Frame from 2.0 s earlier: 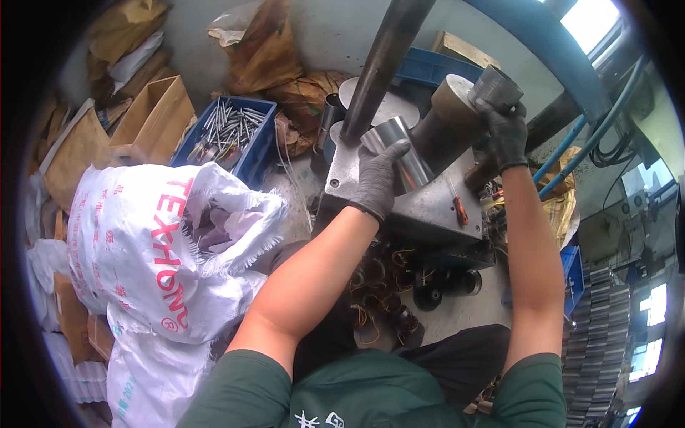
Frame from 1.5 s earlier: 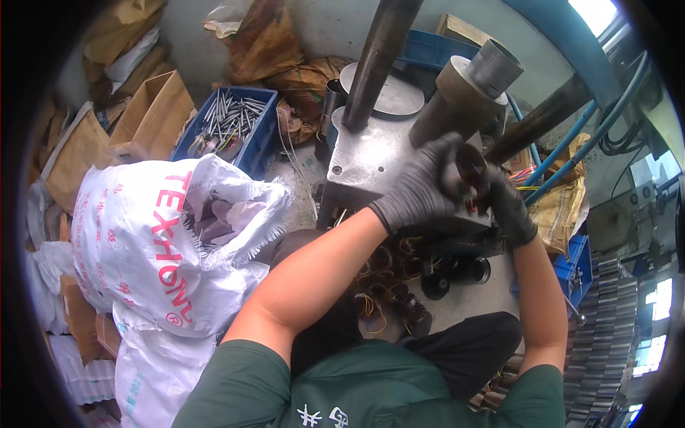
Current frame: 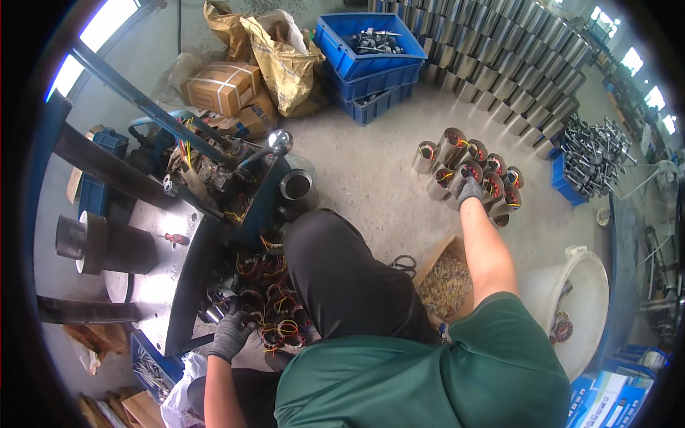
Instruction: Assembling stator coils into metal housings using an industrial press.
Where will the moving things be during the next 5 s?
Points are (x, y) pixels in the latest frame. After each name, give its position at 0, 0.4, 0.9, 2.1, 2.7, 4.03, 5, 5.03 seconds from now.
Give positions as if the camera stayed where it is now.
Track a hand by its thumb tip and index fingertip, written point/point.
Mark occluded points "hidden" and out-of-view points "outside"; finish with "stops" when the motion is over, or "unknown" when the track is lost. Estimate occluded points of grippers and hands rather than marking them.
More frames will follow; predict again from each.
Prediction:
stator coil with colored wires: hidden hidden (241, 313) (226, 290) (228, 291) (180, 297) (145, 312) (145, 312)
stator coil with colored wires: hidden hidden (300, 288) (315, 279) (327, 278) (179, 273) (171, 299) (169, 301)
left hand: (253, 326)/(249, 320) (249, 330)/(243, 324) (245, 315)/(239, 306) (233, 301)/(227, 288) (236, 300)/(229, 290) (197, 301)/(155, 280) (208, 301)/(162, 275) (202, 302)/(163, 275)
right hand: (467, 174)/(464, 177) (434, 209)/(435, 205) (305, 207)/(285, 208) (318, 283)/(325, 261) (325, 279)/(333, 278) (199, 241)/(191, 247) (197, 263)/(196, 258) (195, 266)/(194, 263)

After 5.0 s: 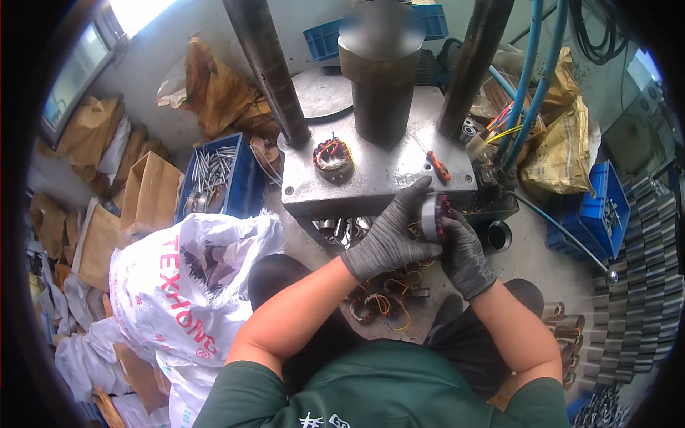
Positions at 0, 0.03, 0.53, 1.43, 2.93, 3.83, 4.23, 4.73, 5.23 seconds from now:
stator coil with colored wires: (433, 217) (431, 216) (425, 217) (454, 229) (430, 232) (441, 182) outside outside outside
left hand: (439, 253)/(426, 181) (439, 249)/(424, 181) (427, 223)/(417, 192) (426, 252)/(433, 212) (422, 234)/(427, 207) (456, 221)/(425, 145) outside outside (382, 1)/outside
right hand: (449, 213)/(441, 203) (449, 213)/(437, 204) (444, 217)/(435, 200) (489, 209)/(446, 204) (424, 247)/(430, 202) (474, 190)/(437, 173) (431, 214)/(428, 205) (407, 227)/(406, 225) (407, 240)/(411, 240)

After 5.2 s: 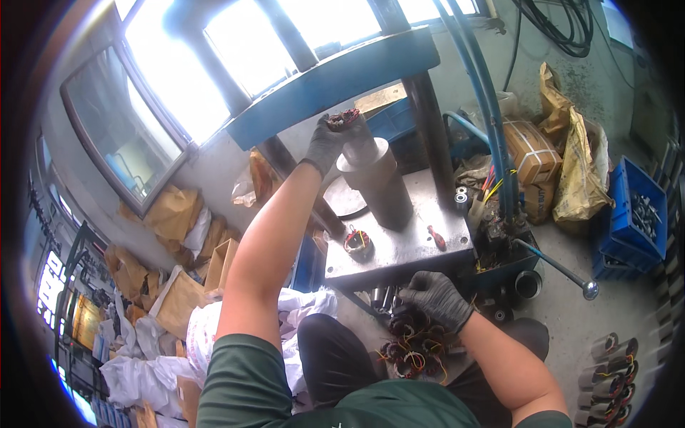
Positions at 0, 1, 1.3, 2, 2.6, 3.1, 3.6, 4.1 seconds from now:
left hand: (355, 123)/(346, 116) (350, 388)/(346, 384) (314, 382)/(317, 379) (331, 420)/(330, 410) (337, 426)/(337, 421) (327, 418)/(329, 415) (282, 409)/(285, 406) (310, 396)/(314, 391)
right hand: (403, 294)/(408, 294) (460, 293)/(454, 282) (462, 293)/(460, 271) (467, 280)/(459, 267) (459, 285)/(454, 283) (479, 296)/(473, 289) (484, 279)/(482, 274) (505, 286)/(497, 274)

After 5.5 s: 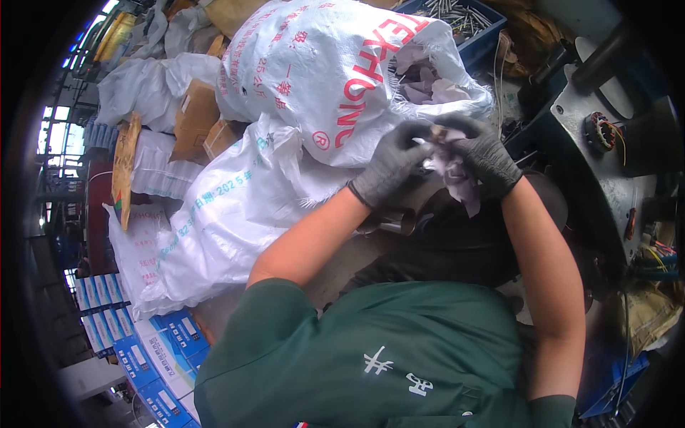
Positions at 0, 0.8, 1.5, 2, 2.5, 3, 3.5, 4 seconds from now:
crumpled pale wrapping paper: (454, 166) (485, 145) (466, 109) (464, 107) (465, 112) (460, 112) (466, 119) (453, 127)
crumpled pale wrapping paper: hidden hidden (383, 214) (382, 217) (380, 220) (379, 222) (440, 196) (531, 173)
left hand: (432, 151)/(431, 133) (400, 183)/(397, 177) unknown
right hand: (448, 141)/(443, 114) (503, 96)/(497, 96) (498, 104)/(496, 92) (494, 98)/(493, 87) (494, 104)/(494, 93) (489, 101)/(487, 90) (489, 109)/(490, 96) (459, 112)/(443, 101)

